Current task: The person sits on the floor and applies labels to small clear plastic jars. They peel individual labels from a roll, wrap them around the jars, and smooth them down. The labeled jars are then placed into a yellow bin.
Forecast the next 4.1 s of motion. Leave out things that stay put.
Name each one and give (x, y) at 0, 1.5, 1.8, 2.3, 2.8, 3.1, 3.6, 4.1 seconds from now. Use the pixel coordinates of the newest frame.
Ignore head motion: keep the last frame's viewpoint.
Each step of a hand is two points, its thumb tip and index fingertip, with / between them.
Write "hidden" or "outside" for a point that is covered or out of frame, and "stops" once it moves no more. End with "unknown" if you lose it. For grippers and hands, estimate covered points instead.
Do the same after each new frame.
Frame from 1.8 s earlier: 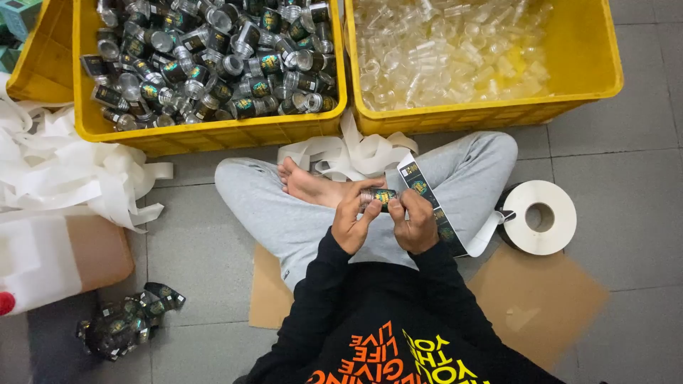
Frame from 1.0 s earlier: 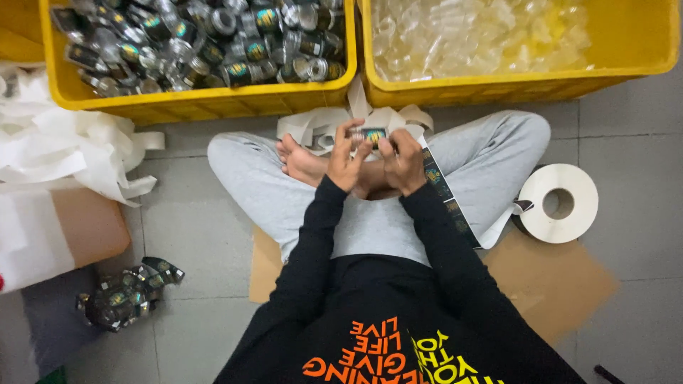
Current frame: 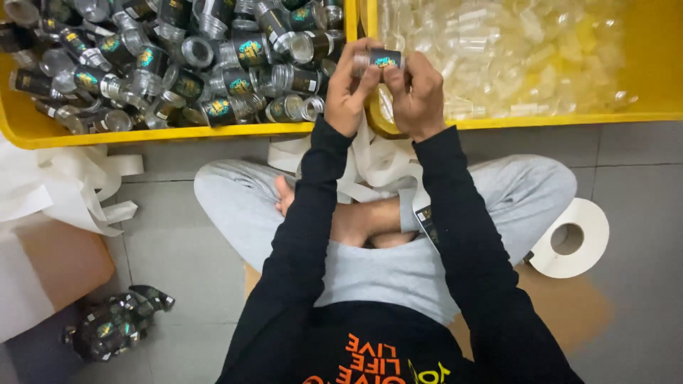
clear plastic jar with black label: (378, 61) (382, 140) (399, 161) (400, 167) (400, 172) (398, 175) (398, 182) (393, 182)
left hand: (377, 71)/(384, 59) (386, 153)/(379, 145) (397, 170)/(394, 168) (404, 174)/(400, 175) (403, 181)/(405, 179) (397, 186)/(404, 181) (400, 185)/(402, 192) (399, 188)/(400, 194)
right hand: (388, 68)/(403, 81) (393, 149)/(399, 150) (414, 173)/(409, 155) (419, 168)/(411, 167) (423, 174)/(413, 179) (422, 179)/(416, 189) (410, 195)/(425, 200) (416, 182)/(417, 199)

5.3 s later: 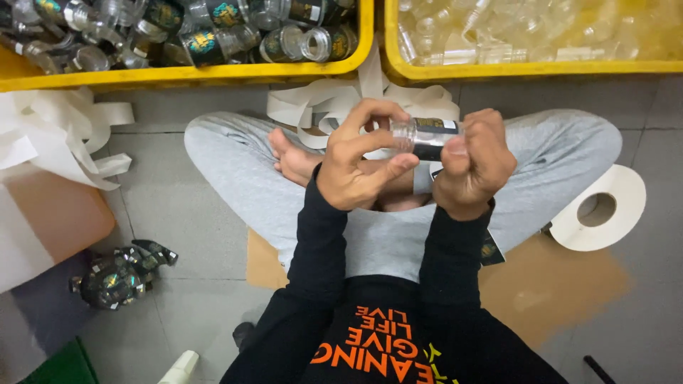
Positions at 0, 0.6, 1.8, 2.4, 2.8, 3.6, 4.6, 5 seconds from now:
strip of black labels on white backing: (491, 250) (491, 250) (460, 181) (417, 169) (357, 169) (369, 194) (435, 194) (456, 207)
black label with teal and gold logo: hidden hidden (421, 162) (366, 158) (265, 161) (328, 144) (378, 117) (429, 113)
right hand: (454, 146)/(447, 157) (424, 126)/(432, 136) (501, 127)/(504, 106) (456, 166)/(449, 173) (451, 171)/(460, 158) (376, 176)/(365, 145) (427, 160)/(428, 140) (456, 157)/(460, 133)

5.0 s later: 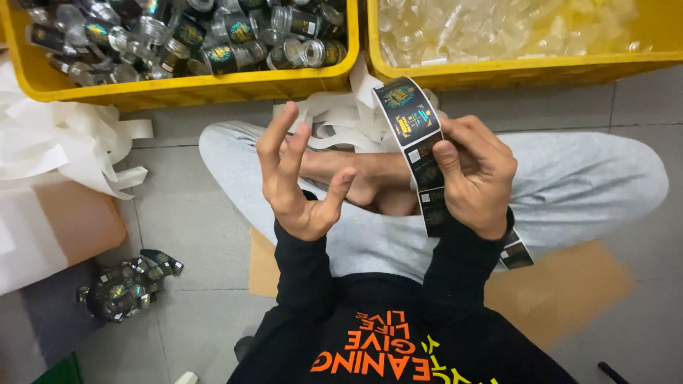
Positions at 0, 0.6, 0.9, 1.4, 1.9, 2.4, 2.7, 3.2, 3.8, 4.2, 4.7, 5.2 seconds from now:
strip of black labels on white backing: (427, 171) (428, 198) (432, 205) (425, 169) (422, 39) outside outside outside (294, 6) (317, 26) (361, 54) (400, 101)
black label with teal and gold logo: (407, 110) (393, 108) (385, 115) (385, 126) (399, 45) hidden hidden hidden (383, 61) (353, 51) (349, 49) (347, 49)
left hand: (356, 166)/(309, 126) (333, 191)/(291, 154) (361, 196)/(345, 168) (381, 151)/(377, 120) (416, 78)/(409, 23) (401, 73)/(393, 5) (386, 80)/(376, 21) (382, 74)/(371, 24) (378, 68)/(375, 25) (344, 46)/outside (332, 43)/outside (323, 35)/outside
right hand: (430, 144)/(432, 126) (421, 138)/(413, 117) (420, 148)/(412, 130) (422, 125)/(418, 121) (429, 42)/(428, 27) (413, 29)/outside (394, 53)/outside (388, 60)/outside (400, 72)/(433, 2) (421, 88)/(459, 17) (442, 101)/(475, 38) (457, 133)/(483, 80)

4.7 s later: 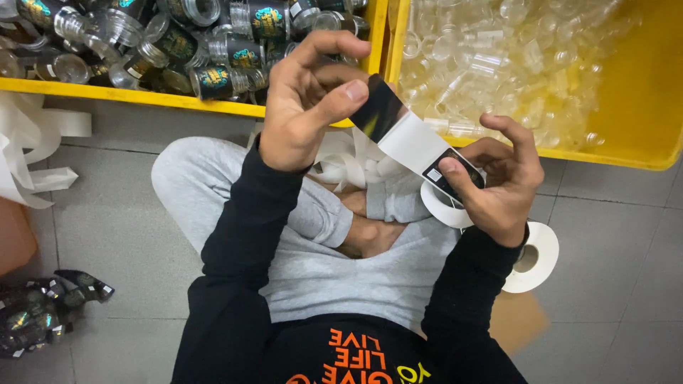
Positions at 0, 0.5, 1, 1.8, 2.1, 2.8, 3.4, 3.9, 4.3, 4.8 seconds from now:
strip of black labels on white backing: (440, 165) (437, 189) (450, 211) stops
black label with teal and gold logo: (377, 110) (376, 111) (382, 104) (369, 150) (364, 153) (370, 141) (377, 109) (398, 137) (409, 148) (410, 157)
small clear plastic jar: hidden hidden hidden hidden hidden (501, 73) (464, 105) (455, 119) (456, 133) (453, 134)
left hand: (358, 99)/(358, 49) (351, 90)/(351, 45) (347, 83)/(346, 52) (356, 108)/(369, 66) (353, 109)/(360, 73) (359, 113)/(345, 106) (394, 151)/(372, 99) (412, 172)/(418, 133) (411, 179)/(424, 146) (405, 190)/(422, 158)
right hand: (442, 164)/(486, 117) (444, 188)/(475, 146) (451, 214)/(471, 177) (492, 156)/(511, 125) (486, 105)/(505, 67) (506, 96)/(517, 61) (486, 124)/(497, 59) (479, 141)/(485, 66) (434, 184)/(474, 83) (425, 174)/(504, 76)

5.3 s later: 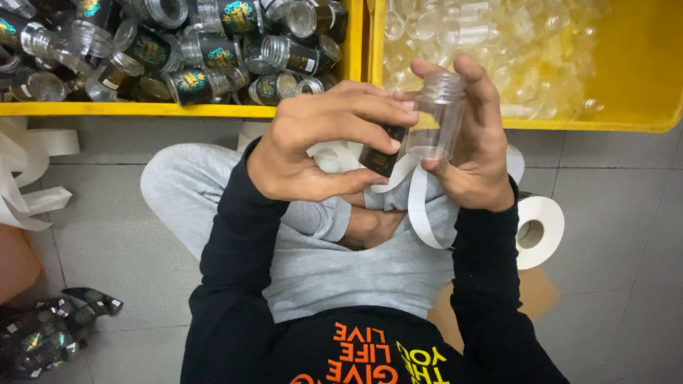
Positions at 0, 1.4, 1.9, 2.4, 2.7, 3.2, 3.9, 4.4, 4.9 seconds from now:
black label with teal and gold logo: (382, 153) (388, 148) (388, 147) (388, 147) (388, 147) (389, 149) (388, 166) (373, 175) (385, 189)
small clear plastic jar: (438, 118) (428, 135) (429, 136) (428, 137) (428, 137) (429, 140) (419, 154) (399, 176) (401, 167)
left hand: (380, 185)/(389, 151) (387, 177)/(404, 156) (385, 178)/(403, 154) (384, 179)/(404, 154) (385, 178)/(404, 155) (385, 178)/(404, 156) (407, 213)/(407, 112) (392, 195)/(403, 146) (396, 175)/(395, 137)
right hand: (414, 162)/(464, 61) (409, 173)/(445, 84) (408, 174)/(446, 87) (408, 174)/(446, 89) (409, 177)/(446, 91) (409, 177)/(446, 95) (406, 190)/(435, 107) (402, 203)/(409, 135) (408, 198)/(414, 123)

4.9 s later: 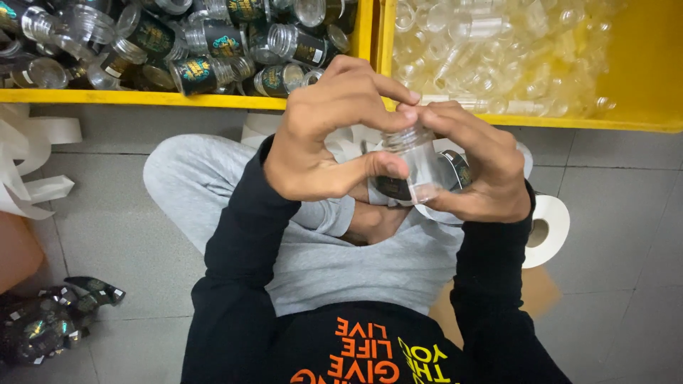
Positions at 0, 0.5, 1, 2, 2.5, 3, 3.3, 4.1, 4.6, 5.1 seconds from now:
black label with teal and gold logo: (392, 186) (398, 155) (407, 156) (424, 147) (407, 184) (387, 203) (405, 186) (426, 156) (418, 183) (416, 198)
small clear plastic jar: (409, 163) (406, 135) (421, 141) (458, 135) (408, 163) (380, 182) (397, 167) (434, 138) (433, 168) (422, 179)
left hand: (404, 171)/(405, 132) (410, 138)/(403, 94) (395, 161)/(393, 47) (380, 134)/(366, 123) (383, 140)/(371, 125) (376, 155)/(361, 135) (375, 158)/(358, 131) (397, 147)/(374, 131) (375, 167)/(396, 130) (392, 168)/(379, 155)
right hand: (414, 194)/(424, 118) (390, 184)/(457, 99) (418, 161)/(447, 104) (432, 173)/(517, 129) (392, 206)/(473, 169) (361, 178)/(439, 172) (372, 164)/(453, 124) (396, 135)/(427, 113) (392, 160)/(431, 151) (384, 185)/(414, 164)

